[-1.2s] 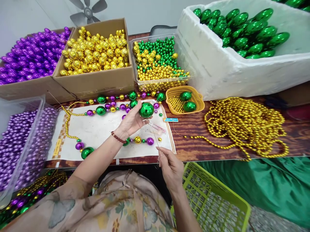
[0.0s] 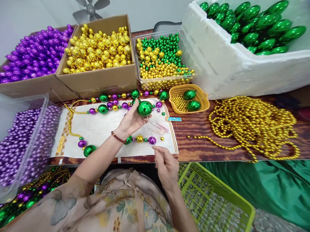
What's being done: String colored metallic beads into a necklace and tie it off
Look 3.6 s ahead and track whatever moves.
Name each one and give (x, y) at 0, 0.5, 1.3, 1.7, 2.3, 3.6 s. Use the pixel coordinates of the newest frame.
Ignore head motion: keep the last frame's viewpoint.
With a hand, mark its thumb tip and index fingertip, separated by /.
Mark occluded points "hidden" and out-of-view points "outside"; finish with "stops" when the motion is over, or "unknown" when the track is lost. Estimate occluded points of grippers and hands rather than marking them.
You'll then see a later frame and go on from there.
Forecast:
large green bead: (145, 108) (151, 116) (155, 125) (171, 135) (165, 136) (158, 134)
long beading needle with thread: (151, 131) (153, 132) (157, 138) (167, 142) (163, 131) (169, 121)
left hand: (142, 100)/(147, 103) (148, 108)/(153, 106) (155, 125)/(157, 117) (152, 113)/(156, 111) (154, 109)/(155, 108) (173, 121)/(171, 126)
right hand: (155, 151)/(150, 148) (155, 145)/(151, 142) (158, 144)/(155, 144) (170, 144)/(168, 146) (169, 148)/(166, 148) (175, 132)/(174, 127)

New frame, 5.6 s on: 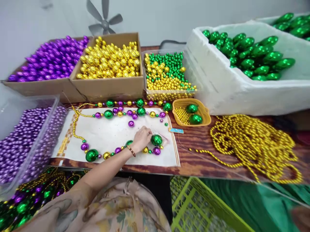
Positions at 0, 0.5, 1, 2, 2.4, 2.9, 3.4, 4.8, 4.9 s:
long beading needle with thread: hidden hidden hidden (154, 143) (150, 140) (150, 139) (152, 137) (150, 138) (149, 138)
left hand: (150, 135)/(152, 136) (132, 70)/(133, 69) (138, 63)/(140, 56) (144, 122)/(144, 120) (141, 118)/(144, 117) (142, 119)/(144, 116) (146, 123)/(148, 116) (143, 122)/(146, 117) (142, 122)/(145, 117)

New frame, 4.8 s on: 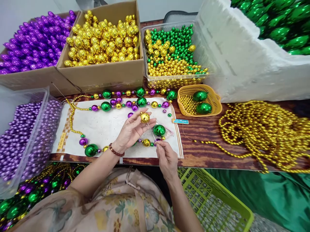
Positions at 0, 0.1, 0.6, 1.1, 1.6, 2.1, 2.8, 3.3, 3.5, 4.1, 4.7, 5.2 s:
long beading needle with thread: (152, 133) (151, 133) (151, 134) (151, 133) (149, 133) (148, 134) (150, 136) (148, 135) (148, 136) (154, 135) (180, 122) (187, 125)
medium gold bead: (145, 118) (143, 117) (144, 118) (145, 117) (144, 118) (144, 118) (143, 116) (143, 116) (143, 116) (154, 130) (177, 135) (182, 139)
small green bead: (170, 115) (170, 115) (170, 115) (170, 115) (170, 115) (170, 115) (170, 115) (170, 115) (170, 115) (170, 115) (170, 115) (156, 113)
left hand: (143, 117)/(146, 110) (142, 116)/(145, 110) (142, 115)/(146, 111) (142, 114)/(144, 112) (141, 113)/(144, 112) (142, 115)/(144, 115) (141, 111)/(140, 113) (140, 110)/(141, 114) (141, 110)/(141, 114) (157, 129)/(151, 126) (167, 121)/(168, 120) (171, 115)/(173, 116)
right hand: (157, 146)/(153, 145) (157, 147)/(154, 145) (156, 147)/(151, 146) (157, 147)/(153, 146) (154, 146)/(150, 146) (154, 147)/(150, 148) (155, 154)/(151, 153) (154, 153)/(150, 153) (154, 153)/(150, 153) (155, 141)/(151, 140) (175, 142)/(173, 144) (180, 146)/(179, 148)

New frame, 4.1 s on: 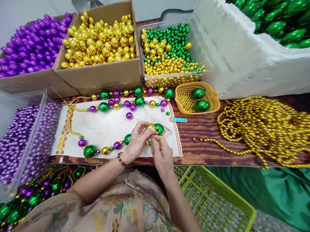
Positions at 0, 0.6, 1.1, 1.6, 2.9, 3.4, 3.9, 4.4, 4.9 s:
long beading needle with thread: (152, 135) (178, 121) (185, 123) hidden (134, 124) (144, 115) (136, 121) stops
medium gold bead: (152, 130) (175, 134) (180, 138) (186, 69) (139, 133) (147, 131) (142, 135) (140, 136) (140, 135)
small green bead: (168, 113) (168, 113) (153, 112) (134, 110) (128, 112) (145, 123) (138, 127) stops
medium purple bead: (129, 115) (129, 115) (129, 115) hidden hidden hidden (123, 106) (124, 105) (126, 107)
left hand: (154, 128)/(149, 125) (165, 120)/(166, 119) (169, 114)/(171, 115) (135, 111)/(135, 107) (127, 111)/(128, 108) (129, 119)/(134, 118) (121, 103)/(122, 102) (120, 102)/(122, 104) (123, 104)/(124, 103)
right hand: (153, 140)/(150, 140) (173, 140)/(172, 142) (178, 144)/(178, 146) (179, 88)/(178, 92) (141, 139)/(142, 142) (148, 137)/(149, 139) (145, 141)/(144, 144) (143, 142)/(141, 145) (142, 140)/(141, 142)

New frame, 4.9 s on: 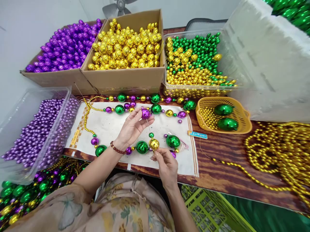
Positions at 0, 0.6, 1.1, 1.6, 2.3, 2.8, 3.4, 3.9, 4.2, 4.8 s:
long beading needle with thread: (149, 128) (158, 135) (162, 126) (164, 125) (166, 122) (161, 110) (157, 114) (159, 124) (156, 125) (172, 121)
medium gold bead: (154, 144) (158, 142) (162, 148) (163, 148) (165, 144) (166, 137) (164, 139) (161, 135) (156, 131) hidden
small green bead: (151, 135) (155, 134) (159, 141) (160, 141) (162, 138) (163, 128) (161, 130) (159, 127) (155, 123) hidden
medium purple bead: (145, 113) (160, 126) (162, 133) (164, 133) (166, 130) (163, 118) (160, 121) (158, 118) (156, 114) hidden
small gold bead: hidden hidden hidden hidden hidden (158, 98) (155, 102) (157, 109) hidden hidden
left hand: (144, 111)/(145, 110) (158, 126)/(160, 119) (178, 122)/(182, 122) (186, 116)/(187, 117) (182, 77)/(187, 76) (158, 96)/(162, 95) (155, 101)/(158, 99) (157, 108)/(159, 106) (158, 102)/(159, 104) (171, 125)/(172, 127)
right hand: (156, 151)/(154, 152) (160, 147)/(159, 149) (168, 151)/(164, 153) (170, 150)/(165, 154) (172, 148)/(166, 151) (170, 143)/(167, 147) (168, 144)/(166, 148) (163, 141)/(162, 144) (158, 137)/(157, 139) (170, 119)/(171, 122)

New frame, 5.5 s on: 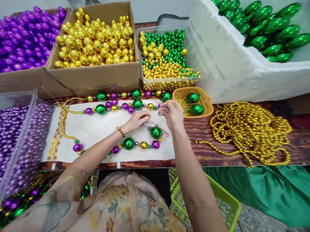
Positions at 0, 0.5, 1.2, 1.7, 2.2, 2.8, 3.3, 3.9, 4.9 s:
long beading needle with thread: (157, 111) (163, 104) hidden outside (178, 92) (166, 100) (138, 108) (126, 121) (127, 126)
medium purple bead: hidden hidden (144, 121) (140, 126) stops
large green bead: (196, 110) (196, 110) (196, 110) (196, 110) (196, 110) (209, 106) (121, 101) (112, 98) (122, 113)
left hand: (150, 118)/(151, 120) (152, 117)/(152, 119) (147, 114)/(149, 114) (136, 120)/(138, 119) (218, 116)/(213, 117) (215, 114)/(222, 104) (113, 92)/(122, 96) (100, 90)/(110, 92) (116, 109)/(119, 102)
right hand: (165, 101)/(166, 104) (158, 105)/(159, 105) unknown

